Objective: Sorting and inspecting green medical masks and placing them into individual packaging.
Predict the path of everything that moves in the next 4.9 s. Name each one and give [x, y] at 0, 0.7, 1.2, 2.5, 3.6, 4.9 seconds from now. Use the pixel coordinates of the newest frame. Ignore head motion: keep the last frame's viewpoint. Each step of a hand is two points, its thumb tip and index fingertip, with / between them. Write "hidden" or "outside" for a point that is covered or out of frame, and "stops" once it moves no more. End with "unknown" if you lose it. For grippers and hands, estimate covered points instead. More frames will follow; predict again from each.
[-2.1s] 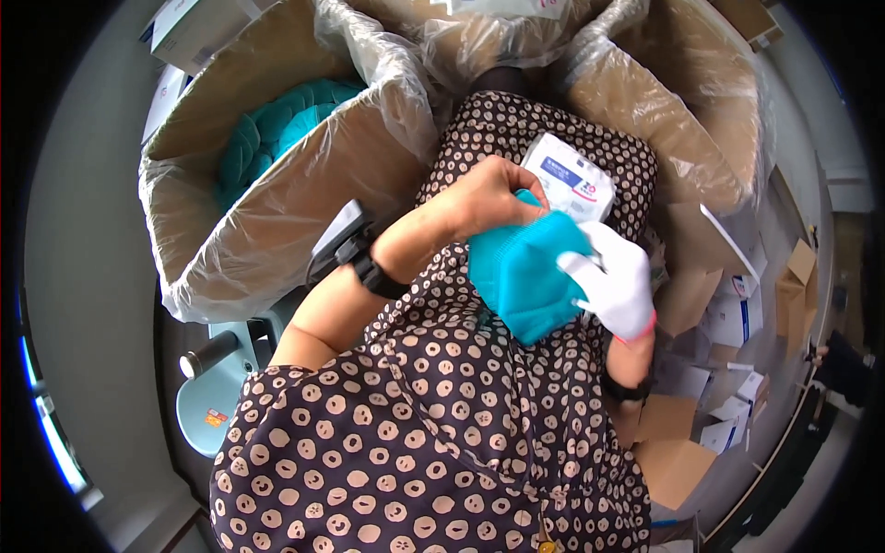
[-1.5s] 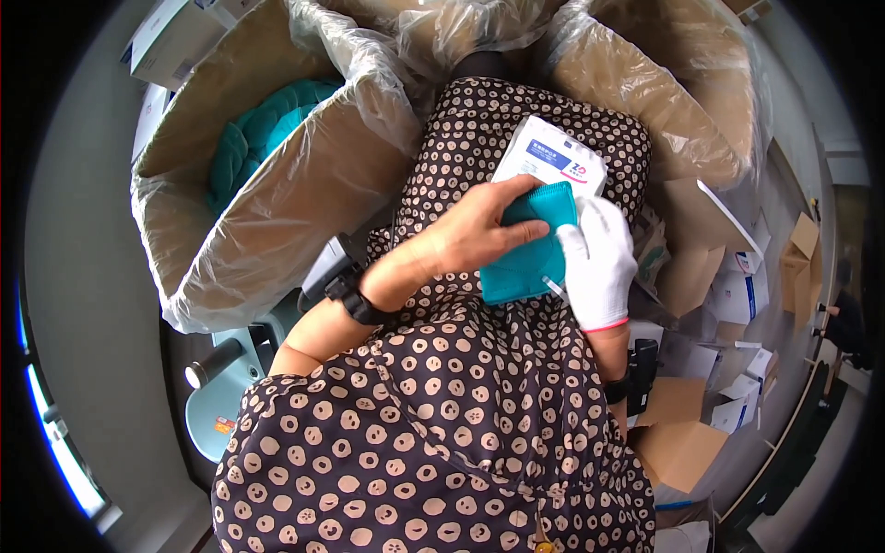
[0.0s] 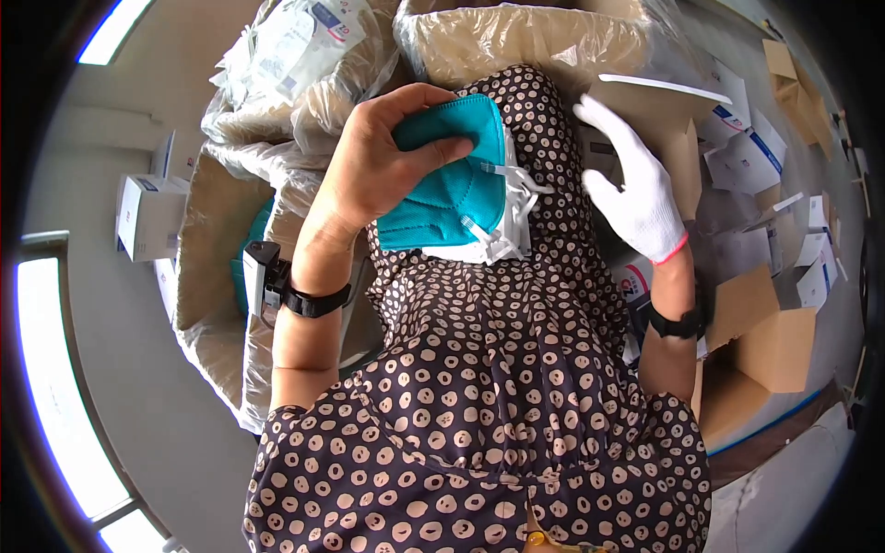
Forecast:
stack of teal masks: [442, 180] [430, 169] [457, 194] [425, 193] [410, 182] [422, 193]
bunch of white elastic straps: [514, 207] [566, 176] [560, 178] [550, 182] [513, 185] [449, 138]
left hand: [469, 147]/[461, 108] [443, 131]/[440, 107] [466, 155]/[465, 139] [566, 178]/[541, 183] [528, 136]/[534, 138] [431, 78]/[435, 75]
right hand: [590, 171]/[594, 103] [656, 214]/[650, 229] [656, 162]/[596, 194] [563, 188]/[564, 189] [532, 167]/[537, 163] [541, 218]/[533, 222]

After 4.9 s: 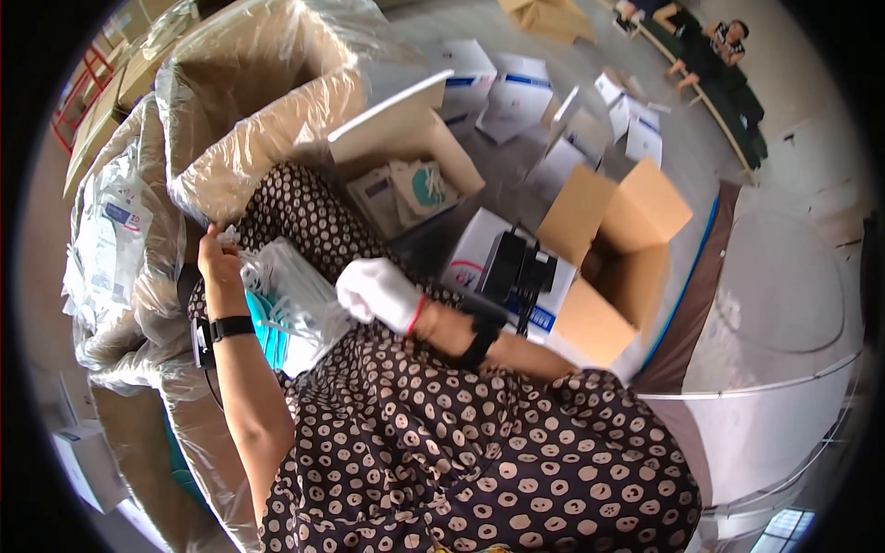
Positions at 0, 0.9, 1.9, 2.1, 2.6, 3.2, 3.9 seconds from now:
stack of teal masks: [265, 329] [263, 328] [245, 344] [249, 342] [252, 331] [251, 330] [257, 351]
bunch of white elastic straps: [256, 270] [235, 271] [317, 315] [334, 310] [336, 312] [349, 305] [342, 304]
left hand: [215, 227]/[217, 222] [197, 225]/[192, 219] [284, 290]/[283, 298] [292, 299]/[287, 311] [298, 299]/[291, 299] [291, 304]/[287, 314] [346, 293]/[343, 283]
right hand: [346, 288]/[343, 295] [449, 204]/[431, 202] [337, 299]/[338, 297] [357, 284]/[356, 289] [369, 313]/[353, 292] [405, 288]/[414, 290] [355, 301]/[362, 298]

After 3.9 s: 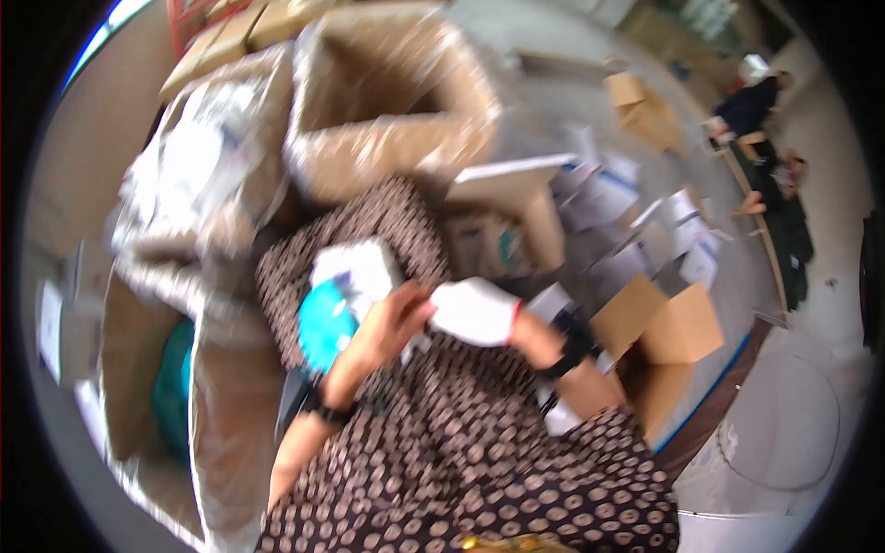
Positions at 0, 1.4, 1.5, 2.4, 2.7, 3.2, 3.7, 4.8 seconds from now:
stack of teal masks: [326, 326] [338, 340] [327, 330] [322, 328] [322, 323] [328, 324] [306, 304] [389, 358]
bunch of white elastic straps: [422, 318] [358, 307] [373, 298] [384, 286] [360, 289] [307, 273] [266, 260] [321, 260]
left hand: [432, 311]/[429, 300] [347, 259]/[365, 274] [364, 258]/[378, 282] [368, 254]/[365, 285] [353, 241]/[354, 272] [361, 242]/[359, 269] [248, 221]/[253, 215] [286, 200]/[292, 235]
right hand: [435, 320]/[440, 320] [458, 295]/[441, 298] [430, 273]/[412, 292] [424, 304]/[420, 313] [420, 291]/[407, 308] [404, 298]/[394, 308] [656, 347]/[646, 322] [377, 321]/[369, 311]

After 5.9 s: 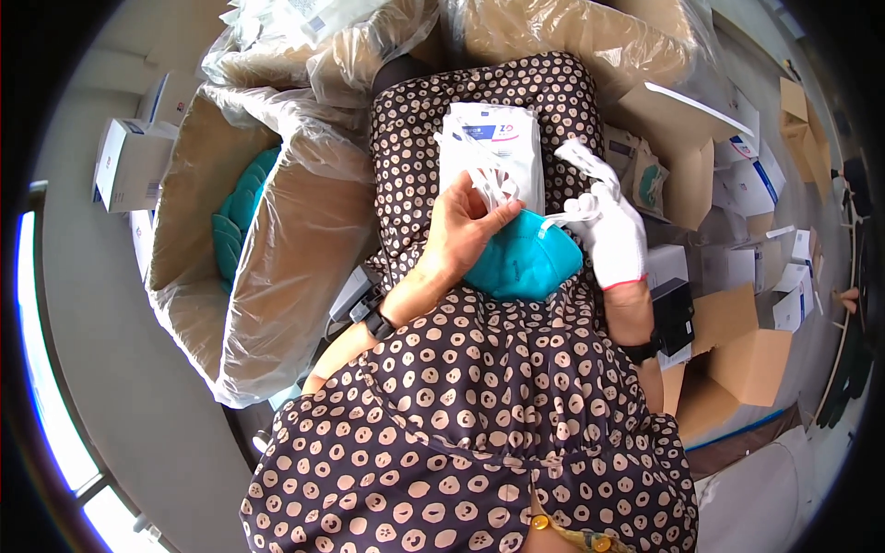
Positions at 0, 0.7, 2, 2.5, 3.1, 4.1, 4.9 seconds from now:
stack of teal masks: [523, 257] [511, 256] [519, 198] [493, 168] [430, 146] [445, 151] [442, 157]
bunch of white elastic straps: [491, 173] [457, 186] [550, 176] hidden hidden [483, 157] hidden
left hand: [518, 203]/[506, 178] [421, 177]/[395, 163] [527, 137]/[507, 144] [502, 107]/[494, 116] [452, 72]/[438, 93] [457, 76]/[440, 99] [453, 80]/[436, 102]
right hand: [603, 187]/[588, 180] [518, 224]/[519, 217] [557, 204]/[564, 208] [534, 133]/[525, 123] [462, 131]/[465, 132] [506, 204]/[502, 210] [479, 155]/[470, 170]

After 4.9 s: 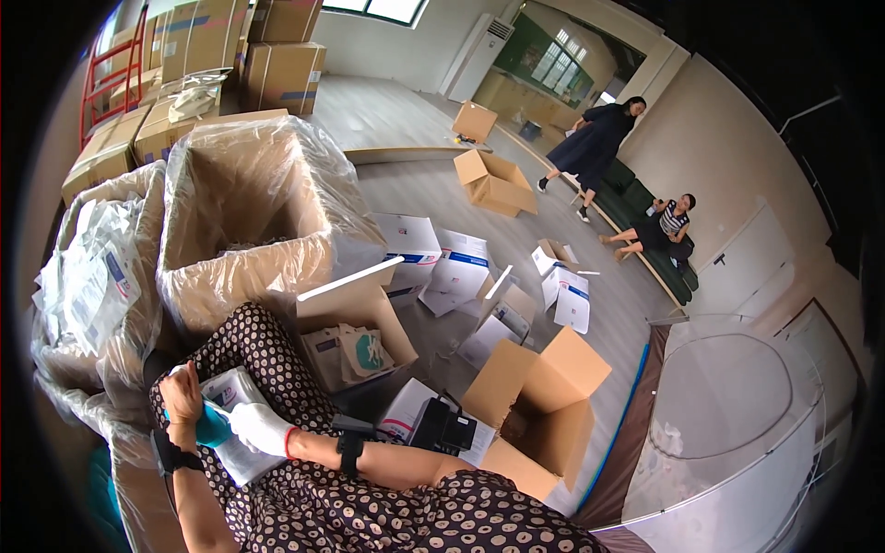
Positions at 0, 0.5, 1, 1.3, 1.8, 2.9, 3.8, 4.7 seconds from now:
stack of teal masks: [210, 427] [191, 421] [185, 433] [185, 429] [199, 418] [191, 418] [210, 390] [240, 403]
bunch of white elastic straps: hidden hidden hidden hidden hidden [181, 405] [281, 401] [208, 354]
left hand: [188, 362]/[186, 384] [178, 361]/[172, 379] [156, 367]/[157, 391] [155, 366]/[156, 391] [172, 356]/[173, 377] [154, 360]/[162, 380] [153, 346]/[166, 370] [220, 381]/[221, 391]
right hand: [230, 415]/[230, 429] [211, 401]/[213, 400] [208, 409]/[210, 405] [213, 405]/[216, 403] [215, 405]/[217, 402] [177, 420]/[180, 426] [242, 379]/[258, 382] [241, 432]/[236, 416]

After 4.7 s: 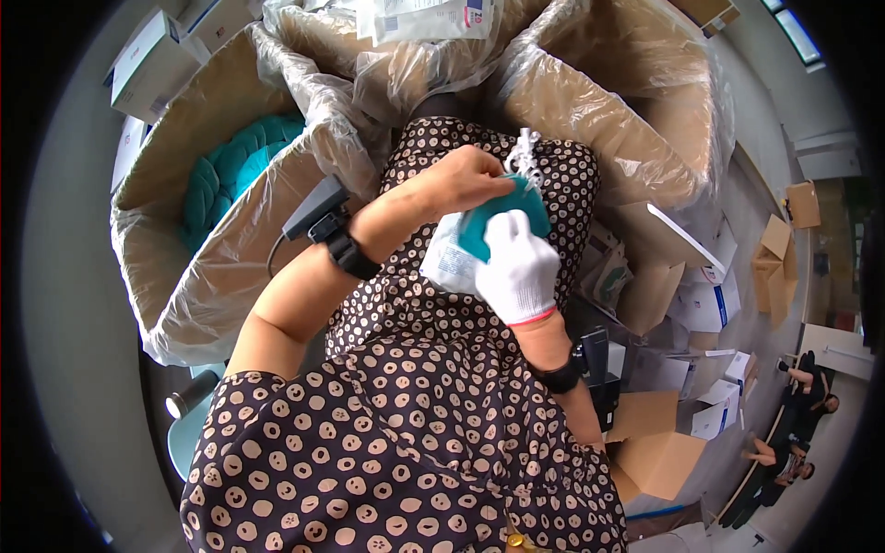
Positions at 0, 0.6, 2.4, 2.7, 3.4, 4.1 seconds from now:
stack of teal masks: [501, 218] [471, 220] [426, 155] [256, 111] hidden hidden
bunch of white elastic straps: [524, 155] [510, 187] [545, 291] [562, 245] hidden hidden
white mask packets: [456, 256] [456, 256] [456, 256] [456, 256] [485, 230] [506, 238]
left hand: [513, 188]/[498, 192] [483, 179]/[490, 173] [440, 75]/[423, 95] [225, 51]/[216, 71] [450, 233]/[438, 217] [490, 203]/[482, 195]
right hand: [483, 247]/[500, 234] [505, 227]/[505, 201] [587, 225]/[571, 248] [592, 186]/[585, 193] [620, 136]/[606, 126] [539, 170]/[541, 154]

